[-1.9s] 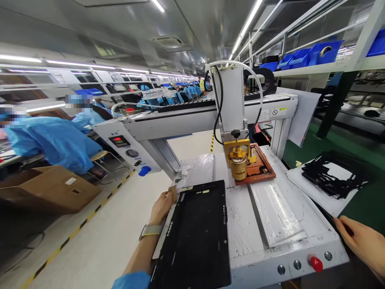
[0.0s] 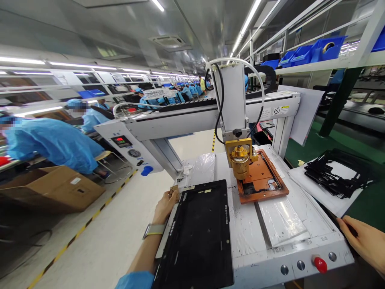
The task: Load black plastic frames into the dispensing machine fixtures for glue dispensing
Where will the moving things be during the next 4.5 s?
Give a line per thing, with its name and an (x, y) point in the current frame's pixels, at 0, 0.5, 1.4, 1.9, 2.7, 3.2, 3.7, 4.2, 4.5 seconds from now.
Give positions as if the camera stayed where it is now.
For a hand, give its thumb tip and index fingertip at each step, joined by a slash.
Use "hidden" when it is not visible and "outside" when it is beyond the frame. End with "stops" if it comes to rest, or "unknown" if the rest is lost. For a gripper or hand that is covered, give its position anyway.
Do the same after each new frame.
orange hinged fixture lid: (260, 177) (260, 177) (260, 177) (260, 177) (270, 219) (269, 208) (255, 210) (249, 206) (250, 203)
black plastic frame: (260, 180) (260, 180) (260, 180) (260, 180) (260, 180) (260, 180) (273, 221) stops
right hand: (338, 223)/(343, 232) (339, 222)/(343, 231) (338, 223)/(343, 233) (339, 222)/(342, 231) (334, 219)/(336, 228) (334, 219)/(335, 228) (307, 247)/(299, 246) (287, 255)/(282, 253) (291, 249)/(293, 252)

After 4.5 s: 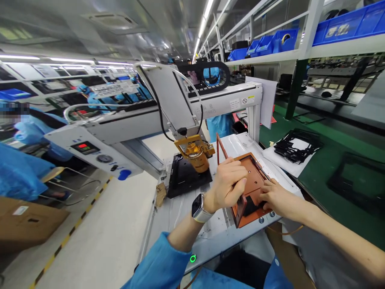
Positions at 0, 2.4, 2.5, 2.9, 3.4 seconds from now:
orange hinged fixture lid: (229, 178) hidden hidden (216, 180) (225, 183)
black plastic frame: (250, 191) outside outside outside hidden
black plastic frame: (358, 183) (358, 183) (358, 183) (362, 180) (259, 182)
right hand: (264, 205)/(264, 206) outside outside (367, 196)/(358, 195) (289, 206)/(270, 205)

